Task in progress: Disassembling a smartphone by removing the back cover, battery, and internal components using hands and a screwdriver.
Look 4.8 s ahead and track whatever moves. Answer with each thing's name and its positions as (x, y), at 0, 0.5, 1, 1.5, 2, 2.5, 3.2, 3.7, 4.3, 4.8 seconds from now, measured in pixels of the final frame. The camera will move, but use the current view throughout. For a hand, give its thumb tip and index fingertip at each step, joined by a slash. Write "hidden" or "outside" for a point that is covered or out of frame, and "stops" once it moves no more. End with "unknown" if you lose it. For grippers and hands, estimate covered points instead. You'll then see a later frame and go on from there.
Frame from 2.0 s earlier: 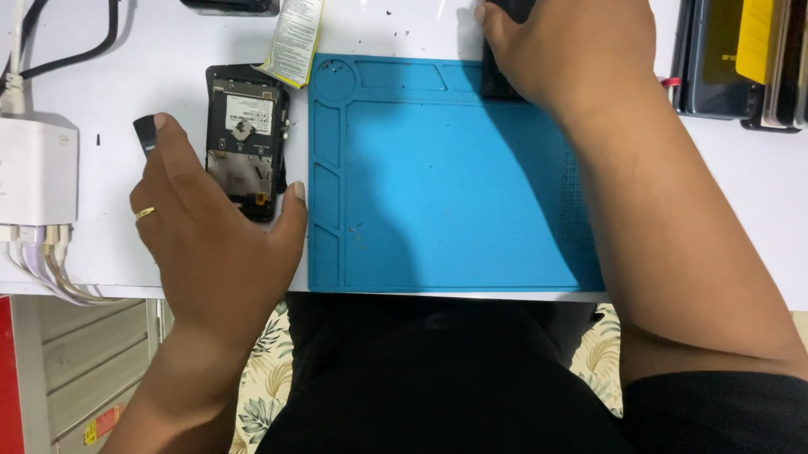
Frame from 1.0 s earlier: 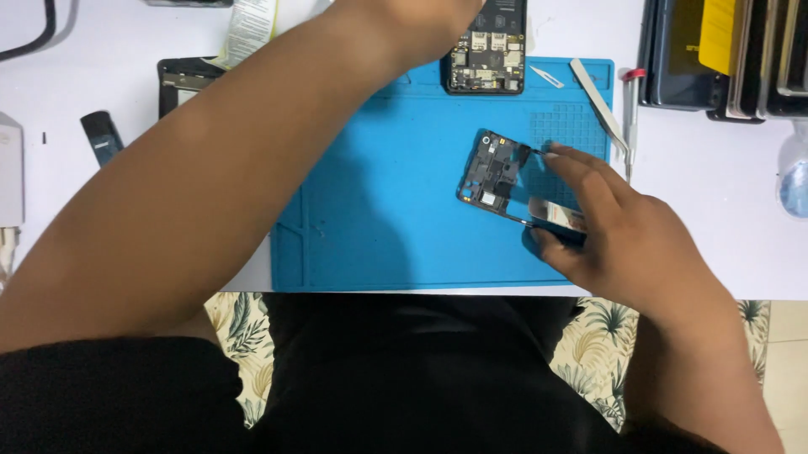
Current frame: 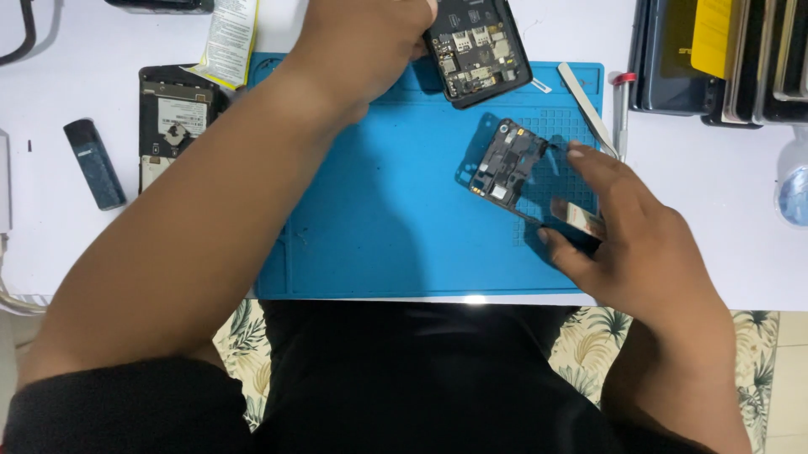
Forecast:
opened phone body with exposed circuit board: (470, 38) (389, 133) (403, 185) (448, 235) (412, 197) (426, 192) (427, 166) (427, 163) (434, 200) (434, 200)
black plastic phone midframe: (533, 180) (580, 119) (505, 93) stops
flat metal pry tool with red lettering: (578, 219) (604, 161) (534, 190) (487, 157) (449, 124) (518, 120) (510, 187) stops
black back cover with battery on it: (515, 69) (486, 64) stops
left hand: (418, 22)/(366, 8) (371, 154)/(304, 98) (390, 219)/(324, 186) (378, 235)/(368, 191) (383, 286)/(375, 222) (414, 280)/(386, 235) (429, 195)/(432, 214) (434, 224)/(441, 218) (361, 107)/(373, 122) (379, 127)/(380, 112)
right hand: (548, 242)/(575, 157) (571, 181)/(628, 109) (483, 215)/(483, 162) (473, 187)/(442, 162) (418, 145)/(423, 123) (497, 135)/(508, 126) (502, 219)/(515, 162) (514, 220)/(525, 158) (512, 101)/(524, 69) (504, 109)/(520, 76)

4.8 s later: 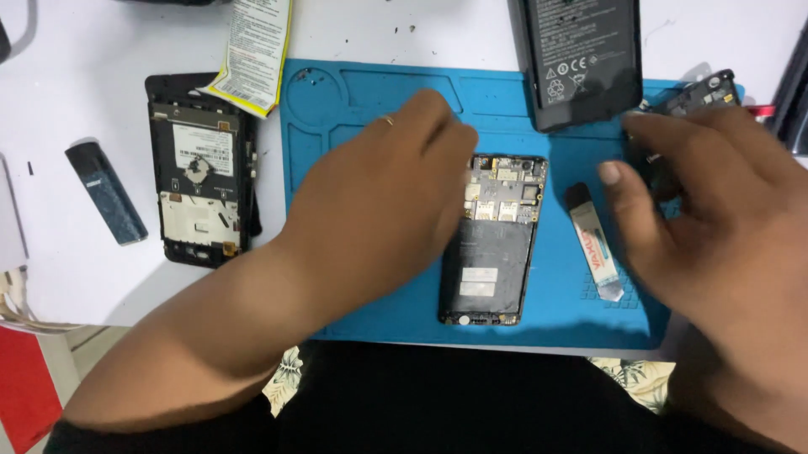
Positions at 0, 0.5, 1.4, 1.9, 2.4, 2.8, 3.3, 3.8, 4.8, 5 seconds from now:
small camera module: hidden hidden hidden hidden hidden (558, 163) (525, 190) (575, 200) hidden hidden
left hand: (443, 179)/(449, 164) (492, 211)/(477, 153) (482, 227)/(461, 188) (457, 173)/(449, 154) (427, 153)/(452, 125) (466, 205)/(462, 173) (477, 227)/(475, 170) (475, 228)/(472, 179) (470, 268)/(459, 187) (470, 272)/(462, 185)
right hand: (610, 168)/(639, 124) (675, 126)/(692, 109) unknown

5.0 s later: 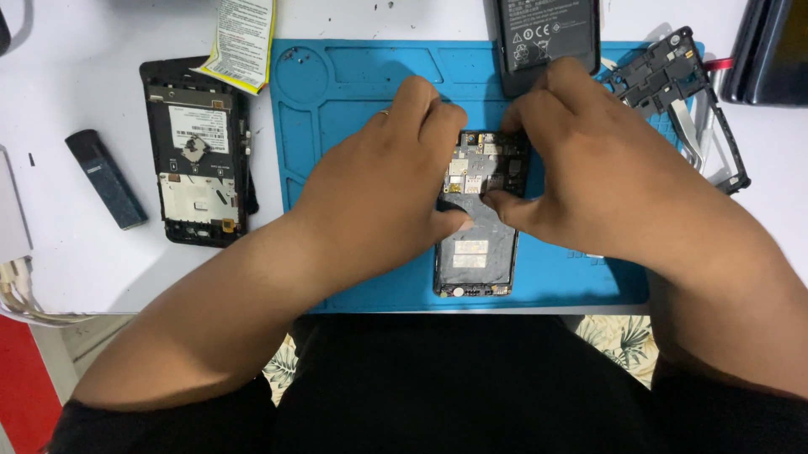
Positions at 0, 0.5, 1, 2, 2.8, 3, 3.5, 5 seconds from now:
opened phone body with exposed circuit board: (481, 213) (482, 218) (482, 219) (529, 182) (542, 183) (540, 193) (535, 202) (545, 215)
left hand: (460, 229)/(446, 140) (456, 240)/(449, 150) (436, 254)/(446, 159) (523, 187)/(537, 108) (512, 217)/(532, 152) (514, 221)/(532, 158) (517, 227)/(529, 176) (500, 192)/(492, 216)
right hand: (502, 197)/(515, 129) (577, 171)/(573, 91) (601, 230)/(591, 165) (578, 174)/(622, 51) (557, 171)/(604, 137) (554, 169)/(600, 137) (552, 168)/(604, 142) (585, 187)/(582, 191)

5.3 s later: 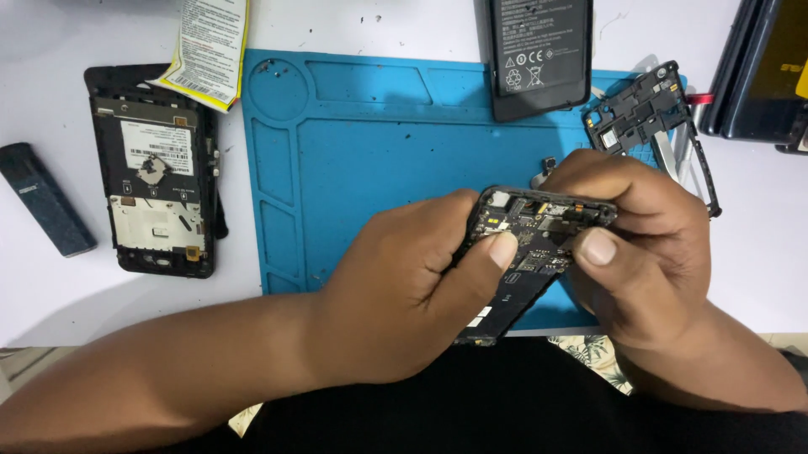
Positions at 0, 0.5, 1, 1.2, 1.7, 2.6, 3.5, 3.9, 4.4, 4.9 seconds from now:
opened phone body with exposed circuit board: (528, 259) (585, 292) (586, 300) (586, 287) (567, 257) (585, 314) (593, 320) (557, 274) (537, 273) (508, 294)
left hand: (503, 243)/(478, 262) (528, 309)/(554, 273) (524, 307)/(557, 271) (528, 307)/(551, 261) (521, 289)/(528, 214) (512, 326)/(553, 268) (526, 319)/(562, 284) (522, 284)/(524, 248) (546, 310)/(516, 245) (542, 271)/(512, 239)
right hand: (581, 234)/(556, 217) (619, 307)/(600, 255) (637, 311)/(623, 272) (614, 310)/(705, 280) (599, 274)/(696, 253) (625, 331)/(729, 324) (645, 328)/(676, 295) (627, 306)/(635, 249) (602, 296)/(606, 265) (572, 321)/(579, 244)

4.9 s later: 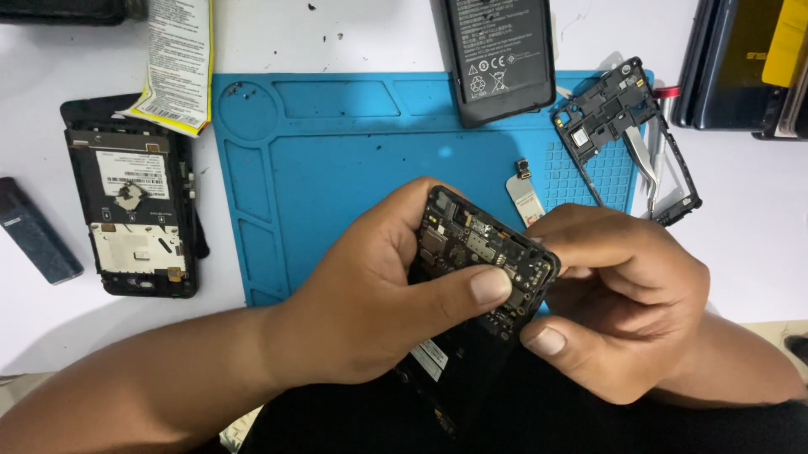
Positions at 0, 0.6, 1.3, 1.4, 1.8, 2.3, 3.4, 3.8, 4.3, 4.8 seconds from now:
opened phone body with exposed circuit board: (473, 303) (474, 267) (471, 258) (471, 259) (476, 259) (464, 281) (516, 364) (508, 347) (506, 349) (450, 273)
left hand: (499, 279)/(476, 248) (502, 288)/(453, 246) (497, 275)/(443, 239) (496, 277)/(445, 241) (499, 277)/(453, 244) (498, 294)/(461, 270) (474, 381)/(484, 360) (485, 381)/(475, 350) (471, 364)/(472, 360) (476, 260)/(446, 218)
right hand: (538, 326)/(541, 249) (538, 287)/(543, 263) (543, 269)/(536, 244) (543, 270)/(535, 243) (546, 263)/(544, 249) (525, 284)/(520, 272) (571, 386)/(538, 345) (564, 369)/(535, 327) (548, 368)/(536, 330) (526, 238)/(514, 244)

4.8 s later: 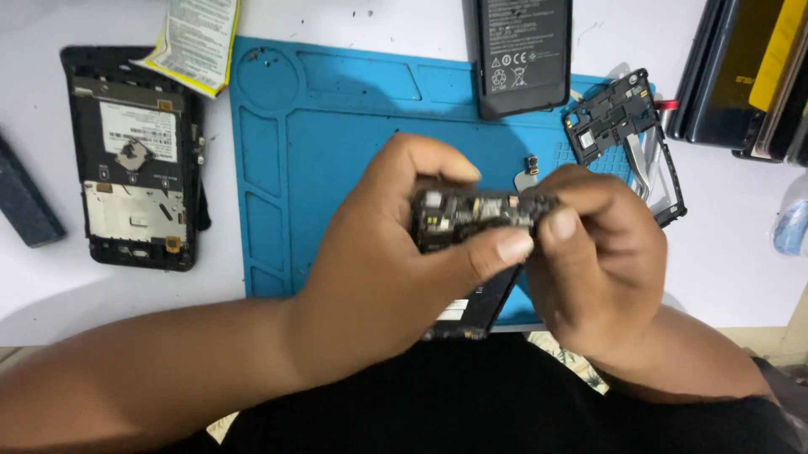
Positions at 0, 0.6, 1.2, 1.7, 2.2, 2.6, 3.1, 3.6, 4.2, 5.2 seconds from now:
opened phone body with exposed circuit board: (477, 252) (445, 261) (440, 261) (420, 203) (409, 159) (410, 154) (416, 162) (420, 161) (423, 164) (430, 175)
tiny black phone part: hidden hidden hidden hidden (545, 218) (482, 278) (469, 272) (502, 243) hidden hidden
left hand: (511, 238)/(475, 198) (472, 180)/(445, 160) (464, 184)/(439, 168) (423, 126)/(403, 113) (364, 77)/(346, 46) (337, 76)/(333, 56) (345, 90)/(345, 77) (351, 97)/(356, 75) (348, 98)/(352, 78) (356, 100)/(363, 81)
right hand: (556, 221)/(538, 228) (566, 123)/(583, 84) unknown

